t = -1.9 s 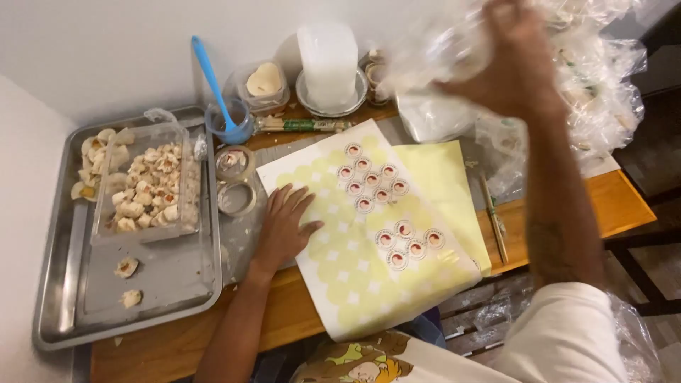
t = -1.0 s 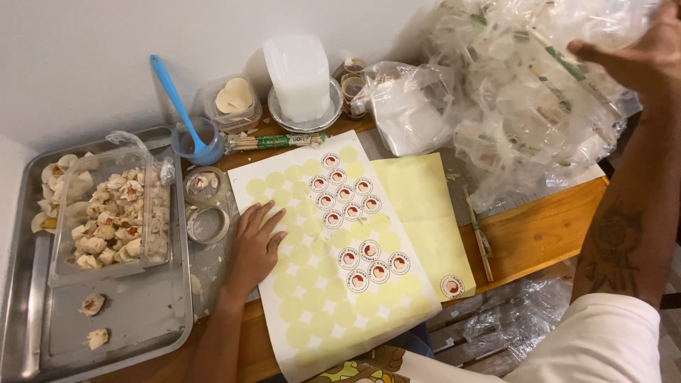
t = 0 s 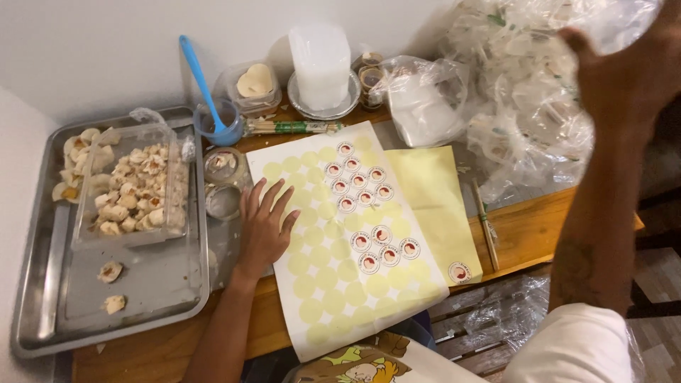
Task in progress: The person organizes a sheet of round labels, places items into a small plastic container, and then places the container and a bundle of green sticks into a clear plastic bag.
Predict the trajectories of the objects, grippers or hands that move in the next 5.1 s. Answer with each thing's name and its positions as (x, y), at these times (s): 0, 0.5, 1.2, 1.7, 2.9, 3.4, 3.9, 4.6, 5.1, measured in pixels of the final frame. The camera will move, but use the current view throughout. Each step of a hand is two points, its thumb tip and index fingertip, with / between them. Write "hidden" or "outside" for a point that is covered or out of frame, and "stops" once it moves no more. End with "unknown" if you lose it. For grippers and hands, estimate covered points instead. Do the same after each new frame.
stack of translucent plastic containers: (320, 66) (320, 66) (320, 66) (320, 66) (320, 66) (317, 53) (321, 61) (321, 57) (311, 39)
left hand: (297, 211)/(292, 189) (302, 222)/(292, 195) (297, 214)/(289, 197) (293, 211)/(292, 194) (289, 37)/(278, 31) (281, 35)/(281, 27) (286, 42)/(286, 30) (285, 41)/(289, 30) (270, 22)/(267, 3)
right hand: (556, 28)/outside (289, 233)/(284, 192) (305, 206)/(306, 193) (306, 204)/(303, 187) (344, 14)/(351, 14) (339, 24)/(342, 31) (339, 38)/(334, 26) (340, 35)/(336, 37) (339, 16)/(337, 15)

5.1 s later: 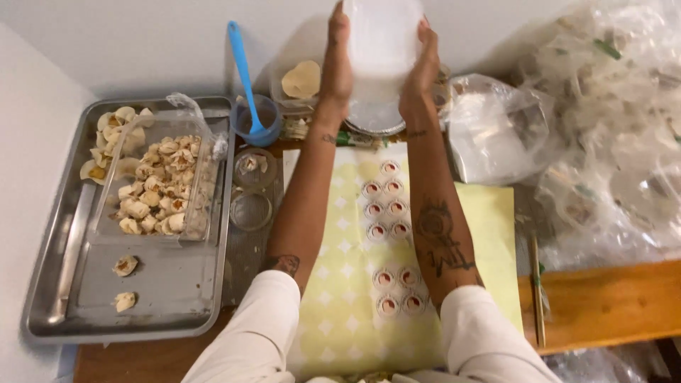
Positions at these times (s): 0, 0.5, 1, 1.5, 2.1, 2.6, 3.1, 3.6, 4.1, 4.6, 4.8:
stack of translucent plastic containers: (381, 45) (357, 138) (337, 184) (329, 160) (324, 210) (330, 223) (330, 222) (335, 213) (332, 210) (330, 217) (328, 221)
small clear hinged plastic container: hidden hidden hidden hidden hidden hidden hidden hidden hidden (321, 163) (338, 165)
left hand: (341, 24)/outside (306, 128)/(307, 100) (281, 184)/(290, 150) (282, 151)/(293, 133) (258, 232)/(271, 183) (290, 262)/(297, 238) (295, 259)/(291, 233) (323, 183)/(295, 166) (292, 178)/(288, 175) (297, 170)/(284, 173) (311, 166)/(294, 164)
right hand: (423, 26)/(417, 21) (396, 123)/(380, 117) (372, 185)/(367, 158) (362, 148)/(351, 138) (365, 206)/(365, 182) (358, 251)/(359, 241) (355, 255)/(361, 231) (349, 172)/(364, 159) (352, 175)/(351, 174) (350, 161)/(356, 153) (368, 155)/(374, 145)

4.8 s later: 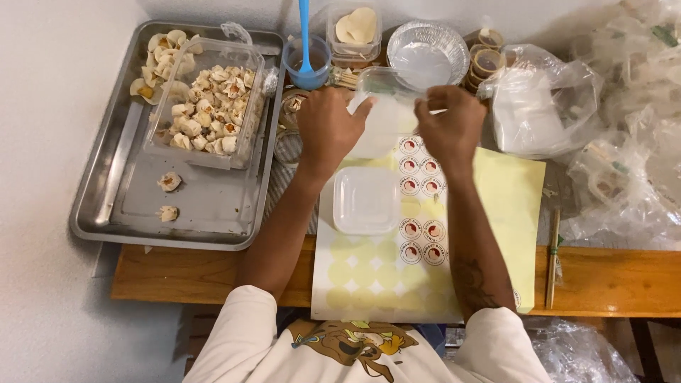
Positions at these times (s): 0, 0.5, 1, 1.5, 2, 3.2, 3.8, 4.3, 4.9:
stack of translucent plastic containers: (370, 164) (367, 165) (367, 165) (367, 165) (367, 168) (369, 108) (368, 110) (441, 34) (444, 35)
small clear hinged plastic container: (392, 106) (435, 145) (430, 151) stops
left hand: (369, 101)/(350, 99) (357, 100)/(347, 95) (354, 85)/(354, 80) (326, 174)/(326, 193) (337, 196)/(338, 217) (340, 83)/(336, 123) (342, 76)/(337, 94) outside/(414, 9) outside/(414, 7)
right hand: (422, 102)/(429, 93) (465, 134)/(469, 114) (484, 85)/(494, 73) (411, 185)/(405, 195) (400, 196)/(395, 198) (406, 88)/(406, 99) (408, 84)/(410, 93) (504, 2)/(465, 7) (494, 7)/(472, 29)

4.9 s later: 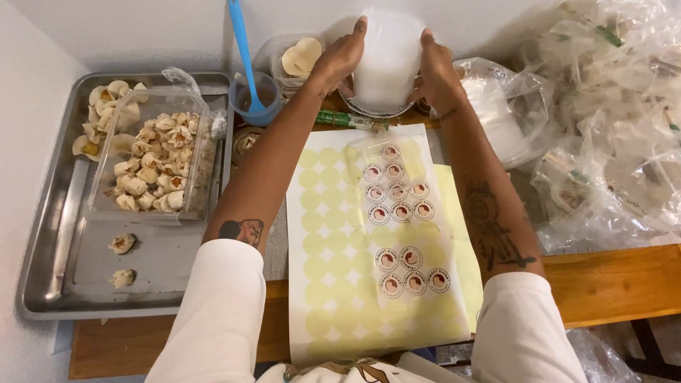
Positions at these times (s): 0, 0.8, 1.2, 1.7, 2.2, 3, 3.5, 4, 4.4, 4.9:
small clear hinged plastic container: (392, 165) (389, 182) (330, 217) (314, 221) (305, 220) (304, 218) (311, 220) (308, 223) (307, 222) (311, 217)
small dumpling: hidden hidden hidden hidden hidden (140, 152) (298, 193) (298, 207) (296, 203) (307, 198)
left hand: (362, 17)/(353, 36) (341, 236)/(339, 205) (294, 218)/(288, 193) (289, 214)/(279, 189) (273, 208)/(271, 190) (275, 209)/(274, 191) (273, 209)/(278, 194) (279, 207)/(286, 201) stops
right hand: (430, 31)/(415, 51) (414, 170)/(411, 149) (355, 223)/(350, 203) (319, 217)/(323, 203) (137, 188)/(117, 169) (130, 168)/(104, 137) (294, 205)/(278, 188) (311, 214)/(304, 209) (308, 203)/(305, 205) (288, 206)/(279, 186)

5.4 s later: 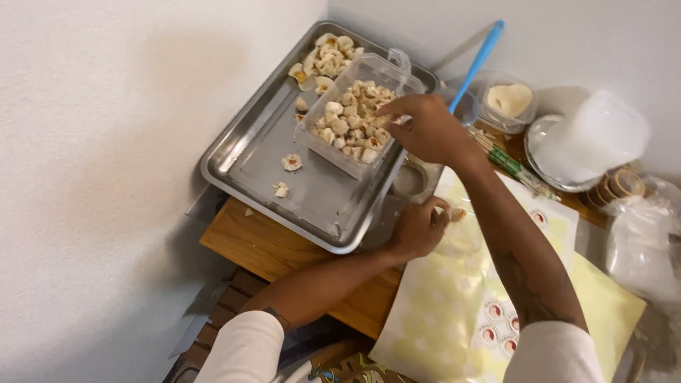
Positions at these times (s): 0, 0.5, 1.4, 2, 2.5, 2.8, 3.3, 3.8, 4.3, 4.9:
small clear hinged plastic container: (463, 229) (463, 231) (463, 234) (468, 242) (469, 244) (474, 244) (475, 240) (472, 238) (482, 244) (482, 240)
small dumpling: (458, 214) (458, 214) (458, 214) (458, 214) (458, 214) (458, 214) (454, 221) (446, 241) hidden hidden
small dumpling: hidden (330, 106) (452, 159) (467, 242) (461, 242) (467, 245) (465, 247) (477, 256) hidden hidden
left hand: (445, 212)/(447, 209) (438, 205)/(435, 223) (442, 213)/(449, 210) (455, 220)/(456, 216) (459, 224)/(461, 219) (455, 224)/(457, 218) (452, 225)/(454, 196) (452, 226)/(454, 214) (476, 249)/(502, 216) (479, 243)/(482, 207)
right hand: (388, 125)/(376, 110) (330, 110)/(336, 100) (445, 165)/(445, 148) (468, 248)/(462, 238) (463, 249)/(457, 235) (486, 237)/(489, 226) (514, 250)/(514, 254) (519, 226)/(516, 212) (472, 245)/(493, 215) (480, 243)/(504, 213)

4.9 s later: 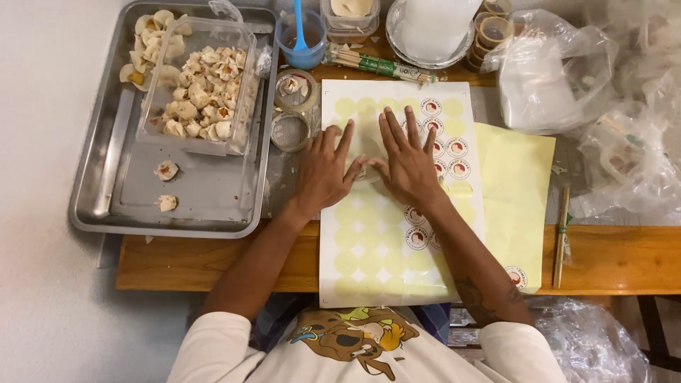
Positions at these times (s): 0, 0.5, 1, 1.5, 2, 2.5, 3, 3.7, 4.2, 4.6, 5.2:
small clear hinged plastic container: (367, 154) (376, 156) (366, 154) (361, 147) (374, 132) (369, 137) (361, 138) (361, 132) stops
small dumpling: hidden hidden hidden (371, 139) (376, 126) stops
small dumpling: hidden hidden hidden (371, 160) (378, 146) stops
small cup of brown sauce: (494, 30) (494, 30) (494, 30) (494, 30) (497, 19) outside (371, 170) (359, 181) (355, 178) hidden hidden
roll of white tape: (289, 132) (289, 132) (289, 132) (289, 132) (289, 132) (289, 132) (289, 132) (300, 123) (346, 130) (367, 149) (352, 156)
left hand: (363, 159)/(352, 123) (373, 154)/(384, 121) (351, 147)/(362, 119) (334, 133)/(343, 105) (351, 129)/(359, 101) (366, 160)/(357, 101) (362, 165)/(352, 109) (319, 139)/(312, 139) (339, 156)/(344, 151) (373, 178)/(369, 172) (365, 178)/(364, 176)
right hand: (366, 157)/(381, 117) (363, 156)/(381, 120) (362, 151)/(375, 118) (505, 20)/outside (487, 24)/outside outside (361, 184)/(370, 158) (343, 193)/(366, 179) (358, 180)/(370, 162) (381, 169)/(388, 168) (375, 165)/(376, 169)

